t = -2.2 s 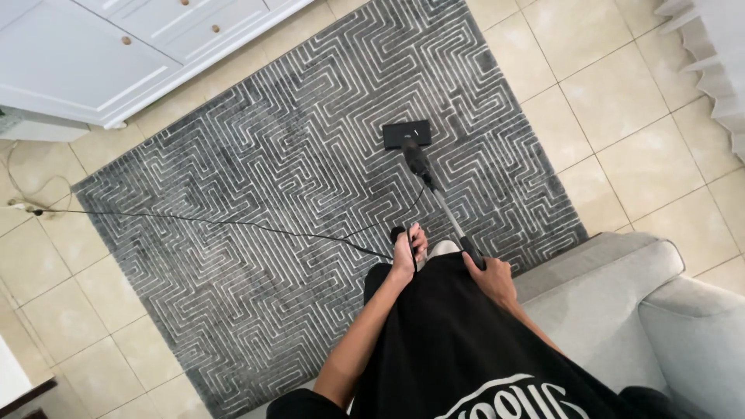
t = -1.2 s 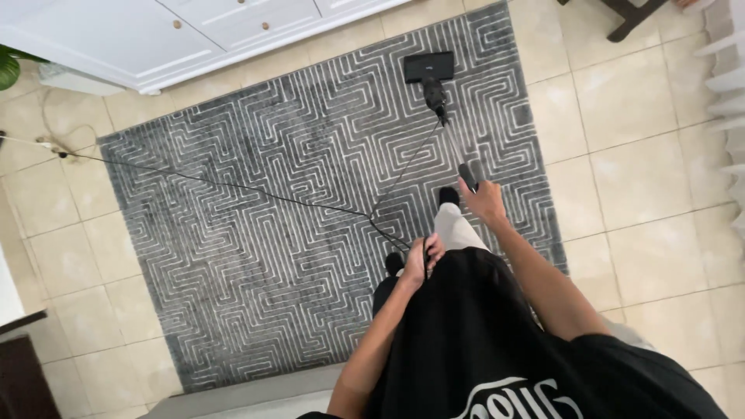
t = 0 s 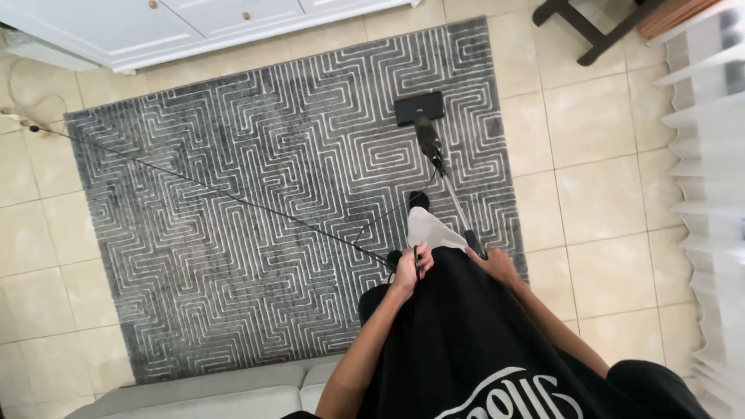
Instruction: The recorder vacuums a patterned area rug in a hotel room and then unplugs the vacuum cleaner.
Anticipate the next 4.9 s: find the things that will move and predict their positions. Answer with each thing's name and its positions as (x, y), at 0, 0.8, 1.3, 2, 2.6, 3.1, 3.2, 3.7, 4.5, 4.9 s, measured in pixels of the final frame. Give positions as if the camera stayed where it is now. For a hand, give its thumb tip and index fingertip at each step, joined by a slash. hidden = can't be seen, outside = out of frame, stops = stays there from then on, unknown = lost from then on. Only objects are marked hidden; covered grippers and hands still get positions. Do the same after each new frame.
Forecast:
black stick vacuum cleaner: (433, 154) (439, 190) (432, 119) (438, 120) (454, 223) (461, 239) (461, 238) (467, 237) (443, 153) (433, 80)
black power cord: (244, 201) (250, 234) (258, 191) (267, 194) (270, 253) (275, 275) (277, 271) (285, 262) (270, 215) (270, 166)
left hand: (423, 242)/(419, 264) (421, 287)/(416, 310) (418, 235)/(418, 258) (429, 230)/(432, 252) (438, 291)/(434, 313) (455, 322)/(450, 345) (456, 321)/(453, 341) (454, 306)/(451, 329) (434, 260)/(431, 283) (439, 216)/(441, 238)
right hand: (467, 250)/(486, 261) (478, 294)/(494, 303) (460, 200)/(477, 213) (469, 205)/(488, 224) (495, 327)/(513, 333) (504, 333)/(524, 351) (505, 336)/(523, 353) (516, 329)/(529, 339) (476, 233)/(493, 246) (461, 157)/(478, 172)

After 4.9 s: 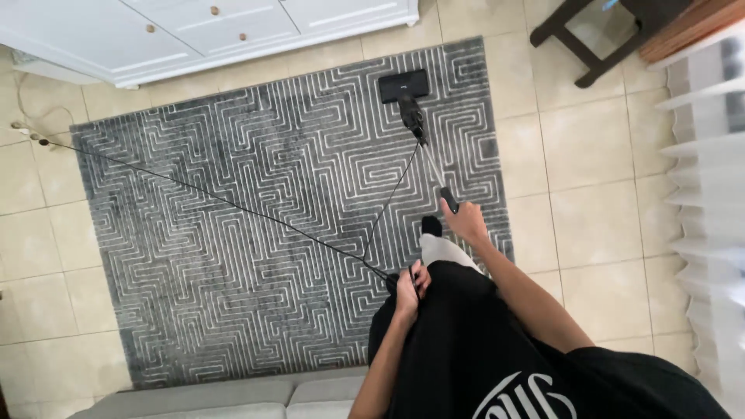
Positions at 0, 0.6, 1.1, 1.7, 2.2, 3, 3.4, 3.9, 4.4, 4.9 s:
black stick vacuum cleaner: (416, 125) (411, 108) (433, 209) (448, 283) (463, 317) (481, 335) (478, 326) (467, 302) (444, 212) (431, 188)
black power cord: (250, 212) (246, 199) (235, 261) (246, 326) (281, 361) (289, 370) (294, 359) (283, 357) (281, 312) (263, 250)
left hand: (416, 261)/(417, 283) (409, 243)/(413, 264) (404, 295)/(402, 316) (417, 367)/(411, 389) (450, 405)/outside outside (489, 417)/outside (454, 399)/(451, 418) (450, 363)/(446, 376) (437, 330)/(422, 328)
right hand: (441, 201)/(460, 214) (437, 184)/(457, 203) (466, 302)/(488, 309) (482, 388)/(503, 402) outside outside outside (511, 398)/(525, 405) (473, 282)/(492, 293) (461, 267)/(483, 276)

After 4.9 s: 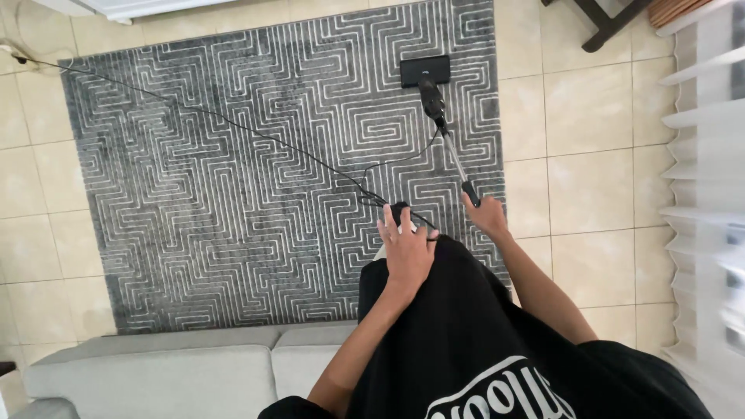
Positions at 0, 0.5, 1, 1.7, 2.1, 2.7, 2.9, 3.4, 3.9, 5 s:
black stick vacuum cleaner: (436, 113) (439, 124) (465, 194) (479, 236) (466, 193) (448, 63) (447, 54) (452, 143) (473, 242) (464, 268)
black power cord: (262, 135) (264, 160) (289, 197) (309, 242) (295, 208) (266, 137) (263, 138) (275, 168) (310, 255) (296, 258)
left hand: (436, 232)/(421, 233) (436, 252)/(427, 260) (416, 286)/(423, 292) (440, 326)/(445, 333) (445, 303)/(445, 296) (399, 224)/(408, 238) (406, 223)/(408, 234) (421, 253)/(417, 267) (452, 324)/(447, 339) (430, 343)/(425, 355)
right hand: (461, 195)/(482, 208) (457, 202)/(474, 221) (488, 286)/(501, 306) (519, 350)/(528, 357) (494, 302)/(505, 312) (464, 132)/(478, 147) (462, 118)/(476, 139) (479, 251)/(493, 264) (516, 362)/(525, 362) (511, 410)/(513, 417)

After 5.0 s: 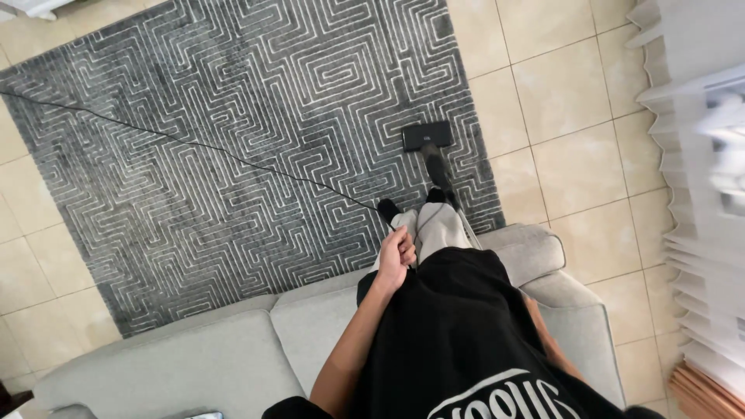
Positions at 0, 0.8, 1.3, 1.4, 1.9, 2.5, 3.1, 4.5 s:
black stick vacuum cleaner: (440, 177) (397, 21) outside outside outside (428, 61) (428, 73) outside
black power cord: (239, 159) (211, 95) (207, 19) (214, 5) (224, 3) (241, 81) (240, 110) outside
left hand: (403, 227)/(400, 241) (395, 151)/(390, 168) (408, 61)/(407, 77) (410, 48)/(410, 64) (408, 49)/(411, 65) (428, 135)/(429, 148) (426, 156)/(428, 171) (484, 30)/(483, 42)
right hand: (512, 302)/(516, 309) (420, 118)/(438, 133) outside/(426, 15) outside/(419, 2) (423, 50)/(434, 64) (454, 154)/(463, 161) (434, 159)/(447, 166) (495, 7)/(505, 13)

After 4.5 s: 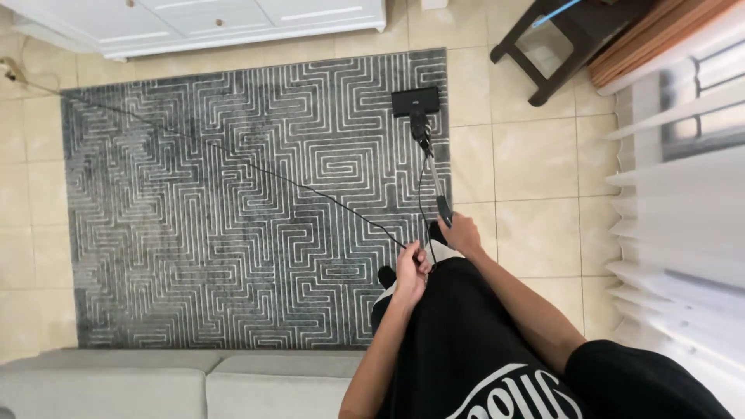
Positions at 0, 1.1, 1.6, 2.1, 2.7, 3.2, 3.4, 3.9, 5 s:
black stick vacuum cleaner: (424, 139) (430, 142) (435, 68) (434, 69) (431, 169) (436, 222) (439, 237) (449, 278) (428, 157)
black power cord: (256, 168) (259, 180) (273, 119) (272, 125) (262, 195) (261, 242) (266, 252) (285, 286) (263, 196)
left hand: (416, 241)/(414, 250) (407, 261)/(406, 271) (415, 201)/(416, 211) (422, 192)/(424, 203) (411, 268)/(409, 282) (413, 320)/(413, 331) (414, 329)/(413, 342) (443, 373)/(441, 386) (413, 279)/(412, 290)
right hand: (437, 217)/(449, 219) (429, 225)/(438, 233) (436, 151)/(447, 163) (432, 156)/(440, 172) (438, 264)/(449, 279) (448, 326)/(459, 342) (452, 343)/(465, 359) (459, 377)/(468, 389) (426, 243)/(433, 252)

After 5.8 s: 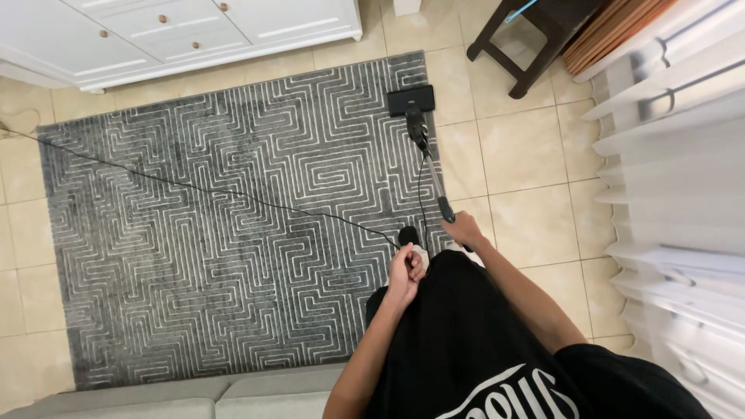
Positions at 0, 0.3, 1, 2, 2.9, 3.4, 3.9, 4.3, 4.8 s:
black stick vacuum cleaner: (419, 136) (427, 174) (459, 283) (456, 301) (444, 246) (434, 148) (433, 99) (439, 117) (411, 100)
black power cord: (244, 197) (260, 221) (297, 301) (300, 292) (268, 257) (281, 209) (294, 162) (283, 176) (232, 128)
left hand: (409, 245)/(408, 257) (424, 272)/(424, 287) (462, 370)/(459, 373) (447, 364)/(451, 374) (425, 323)/(429, 335) (438, 267)/(441, 279) (453, 218)/(452, 227) (448, 210)/(449, 215) (421, 140)/(423, 146)
right hand: (441, 221)/(452, 233) (446, 262)/(458, 271) (483, 378)/(497, 392) (485, 413)/outside (479, 349)/(490, 353) (464, 238)/(475, 244) (453, 179)/(461, 189) (478, 191)/(493, 197) (494, 142)/(513, 148)

